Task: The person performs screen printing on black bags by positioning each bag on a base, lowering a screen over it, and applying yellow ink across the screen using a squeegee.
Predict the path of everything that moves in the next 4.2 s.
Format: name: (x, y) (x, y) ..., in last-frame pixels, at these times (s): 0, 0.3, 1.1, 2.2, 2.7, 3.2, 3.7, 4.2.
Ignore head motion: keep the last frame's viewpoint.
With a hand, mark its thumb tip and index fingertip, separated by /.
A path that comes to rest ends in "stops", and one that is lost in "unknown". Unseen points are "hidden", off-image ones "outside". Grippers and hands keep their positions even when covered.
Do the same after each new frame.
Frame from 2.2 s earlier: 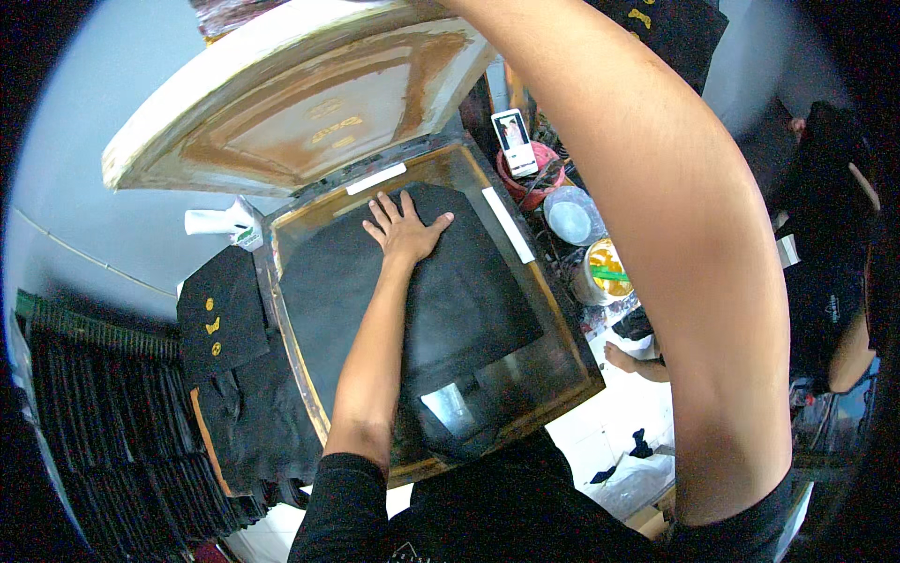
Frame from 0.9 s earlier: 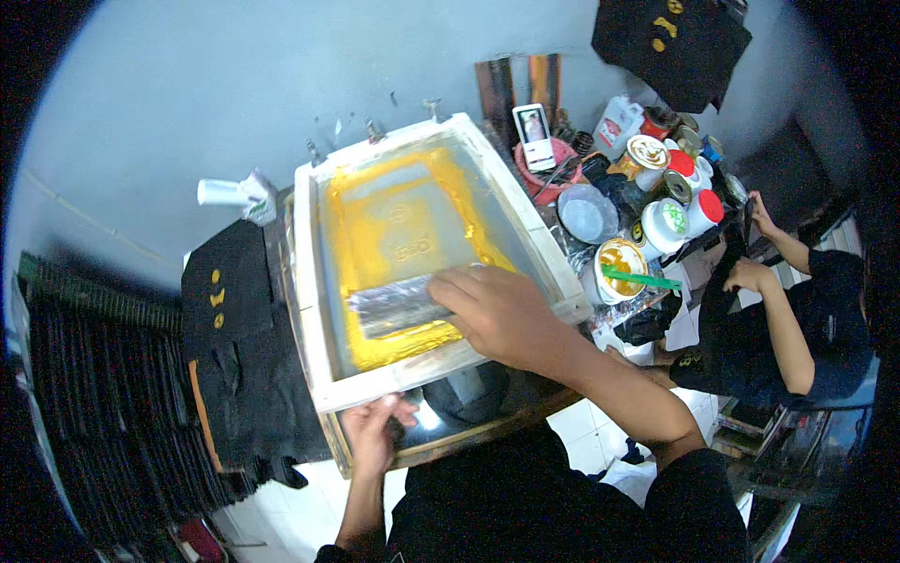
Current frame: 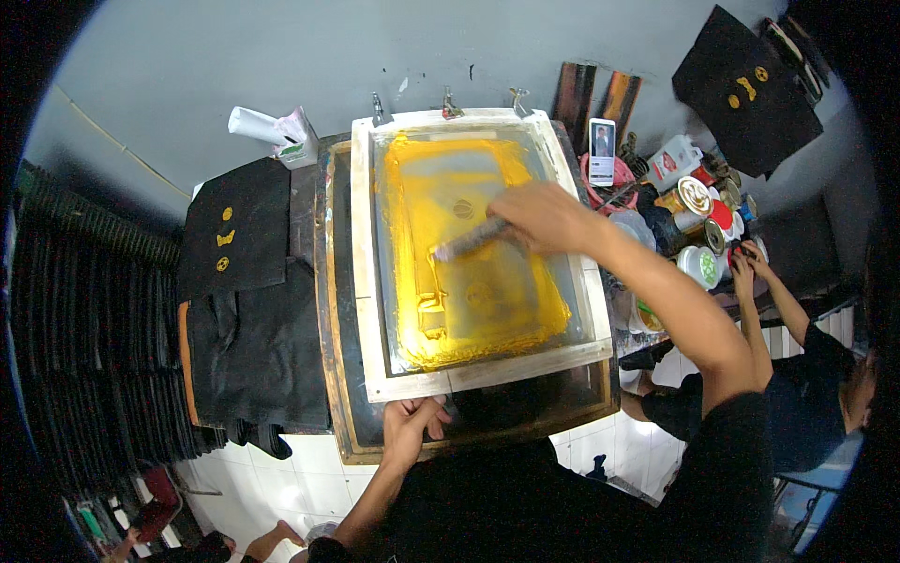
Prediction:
wooden screen printing frame: (471, 251) (469, 260) (469, 260) (450, 190) (449, 52) (490, 43) (492, 45) (474, 43)
ink-stained squeegee: (475, 239) (444, 143) (457, 243) (525, 154) hidden hidden hidden hidden
black tote bag: (499, 401) (499, 401) (499, 401) (499, 401) (458, 318) (479, 322) stops
left hand: (438, 398)/(443, 405) (423, 403)/(444, 400) (437, 256)/(427, 235) (385, 302)/(312, 250) (428, 389)/(395, 348) (331, 378)/(300, 357) (272, 370)/(280, 367) (263, 372)/(261, 370)
right hand: (512, 234)/(500, 213) (471, 146)/(457, 123) (487, 251)/(491, 232) (602, 199)/(612, 152) outside outside outside outside

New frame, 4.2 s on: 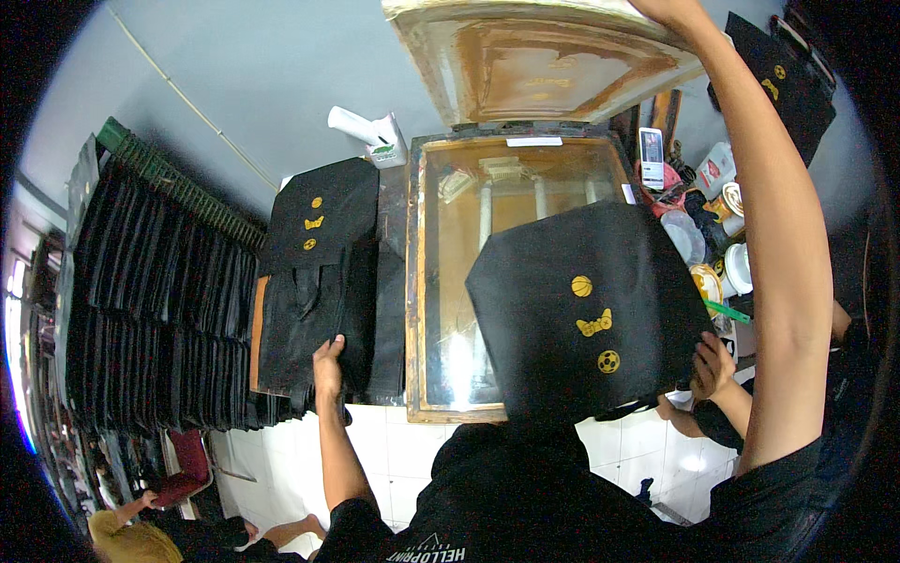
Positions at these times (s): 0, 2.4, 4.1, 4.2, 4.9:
wooden screen printing frame: (541, 59) (517, 42) (515, 44) (515, 44) (547, 224)
ink-stained squeegee: hidden hidden outside outside (546, 270)
black tote bag: (316, 321) (537, 246) (539, 239) (539, 240) (555, 367)
left hand: (340, 336)/(336, 338) (597, 167)/(585, 143) (613, 183)/(561, 143) (612, 182)/(561, 141) (495, 346)/(505, 351)
right hand: outside outside outside outside (572, 279)/(574, 266)

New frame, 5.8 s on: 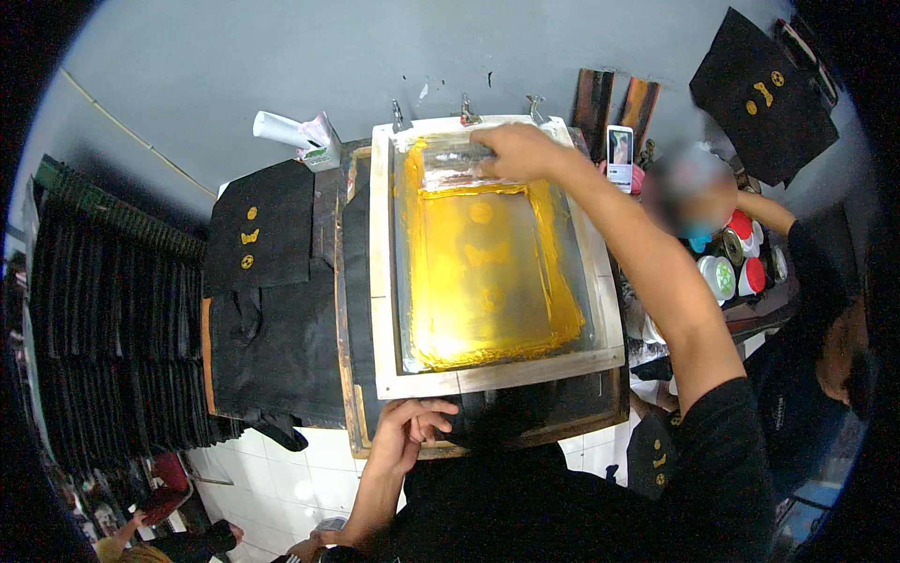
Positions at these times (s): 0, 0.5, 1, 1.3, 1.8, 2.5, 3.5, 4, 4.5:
wooden screen printing frame: (485, 260) (478, 254) (478, 254) (478, 254) (478, 254) (484, 113) (500, 56) (476, 48) (446, 43)
ink-stained squeegee: (464, 162) (453, 161) (458, 220) (466, 293) (488, 347) outside hidden hidden outside
black tote bag: (499, 411) (499, 411) (499, 411) (499, 411) (499, 411) (481, 257) (532, 337) (757, 201) (757, 201)
black tote bag: hidden hidden hidden hidden hidden hidden (401, 260) (417, 261) (466, 262)
left hand: (422, 406)/(436, 415) (407, 390)/(432, 394) (440, 230)/(431, 210) (446, 306)/(440, 285) (432, 391)/(400, 343) (404, 326)/(352, 300) (404, 395)/(401, 380) (390, 352)/(381, 348) (498, 176)/(493, 153)
right hand: (487, 166)/(478, 145) (472, 171)/(475, 149) (487, 227)/(490, 207) (495, 297)/(499, 276) (515, 360)/(509, 348) (575, 7)/outside outside outside outside

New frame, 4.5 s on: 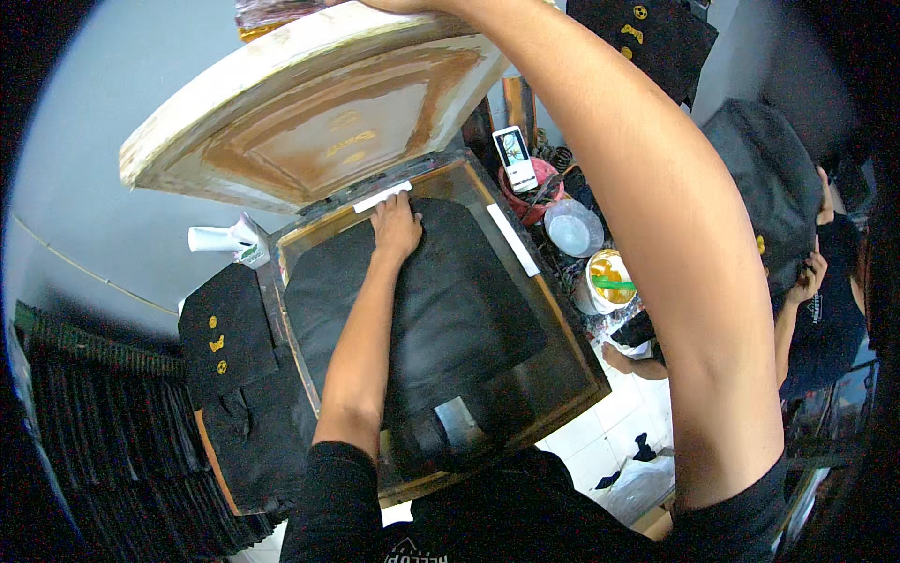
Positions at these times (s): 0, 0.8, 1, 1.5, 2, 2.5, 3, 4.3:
wooden screen printing frame: (323, 115) (327, 114) (329, 113) (326, 118) (399, 259) (407, 288) (418, 290) (409, 294)
ink-stained squeegee: (278, 14) outside outside outside (353, 175) (422, 348) (384, 274) (409, 332)
black tote bag: (415, 303) (419, 299) (419, 298) (417, 294) (470, 428) stops
left hand: (416, 215)/(406, 196) (479, 223)/(416, 194) (483, 216)/(417, 194) (484, 210)/(415, 187) (321, 360)/(340, 322) (417, 426)/(424, 439) (422, 434)/(421, 447) (395, 351)/(383, 334)
right hand: outside outside outside outside (417, 196)/(414, 157) (457, 341)/(449, 326) (413, 268)/(408, 257) (436, 323)/(437, 310)

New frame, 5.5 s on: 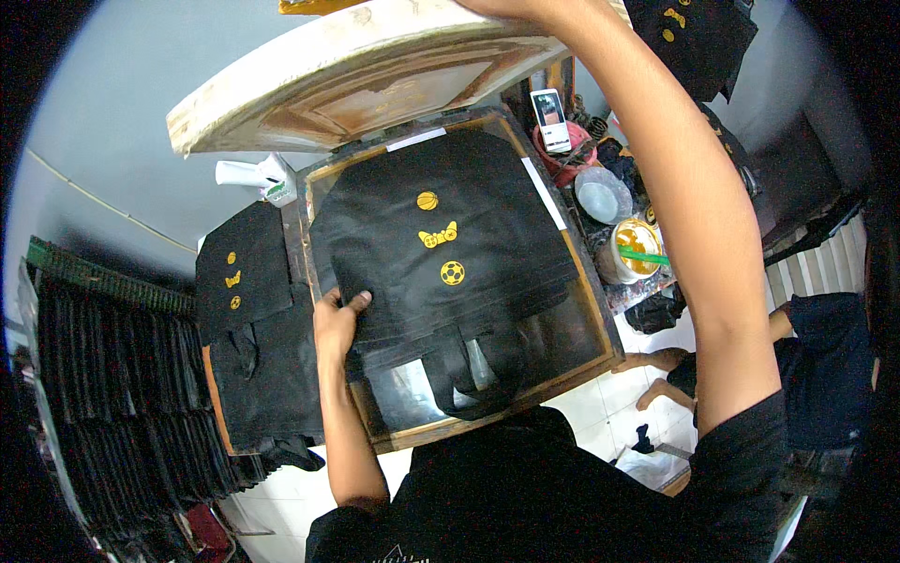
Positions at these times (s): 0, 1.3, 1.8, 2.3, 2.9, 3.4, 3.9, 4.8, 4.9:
wooden screen printing frame: (394, 82) (372, 69) (376, 62) (359, 63) (357, 71) (388, 126) (431, 233) stops
ink-stained squeegee: (321, 6) hidden outside outside outside (349, 29) (436, 269) (387, 149) (390, 156)
black tote bag: (439, 239) (267, 396) (269, 385) stops
black tote bag: hidden (430, 259) (451, 250) (452, 238) (446, 245) (480, 367) stops
left hand: (367, 296)/(356, 293) (220, 398)/(201, 387) (463, 159)/(458, 143) (489, 153)/(463, 124) (510, 172)/(450, 140) (443, 169)/(435, 152) (430, 370)/(442, 363) (434, 383)/(455, 367) (426, 371)/(447, 357)
right hand: outside outside outside outside outside (397, 36)/(407, 17) (471, 267)/(464, 246) (407, 151)/(403, 133) (406, 157)/(403, 140)

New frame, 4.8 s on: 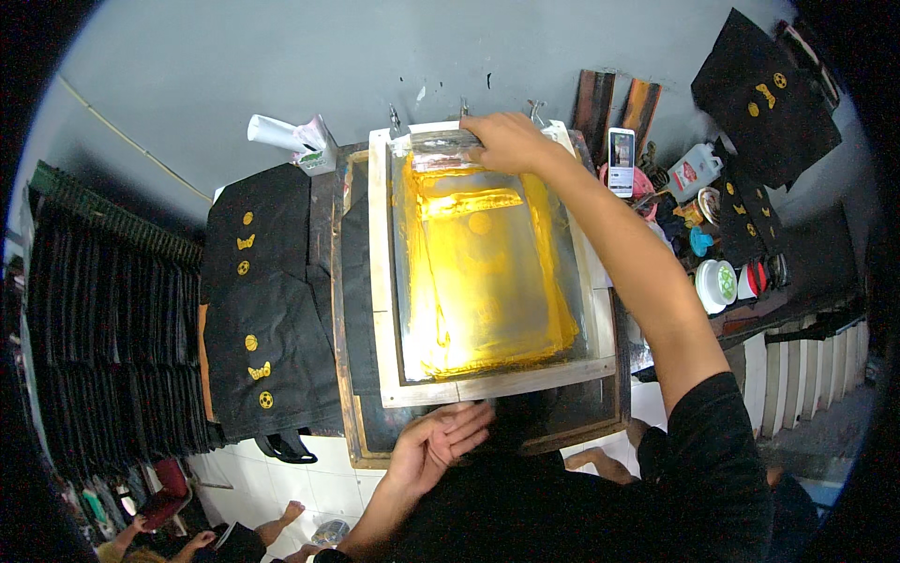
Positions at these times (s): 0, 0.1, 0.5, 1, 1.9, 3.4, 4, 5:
wooden screen printing frame: (485, 265) (485, 265) (485, 265) (485, 265) (475, 241) (460, 51) (458, 46) (478, 262)
ink-stained squeegee: (450, 151) (451, 159) (452, 202) (467, 314) (516, 191) outside outside (478, 325)
black tote bag: hidden hidden hidden hidden hidden (478, 267) (479, 260) (503, 409)
left hand: (451, 419)/(474, 403) (449, 409)/(470, 395) (435, 216)/(431, 187) (447, 329)/(444, 304) (408, 310)/(327, 268) (559, 210)/(510, 156) (563, 204)/(508, 150) (434, 398)/(437, 405)
right hand: (472, 159)/(470, 137) (468, 165)/(469, 144) (477, 214)/(482, 192) (496, 315)/(500, 300) (598, 223)/(603, 179) outside outside (519, 329)/(510, 312)

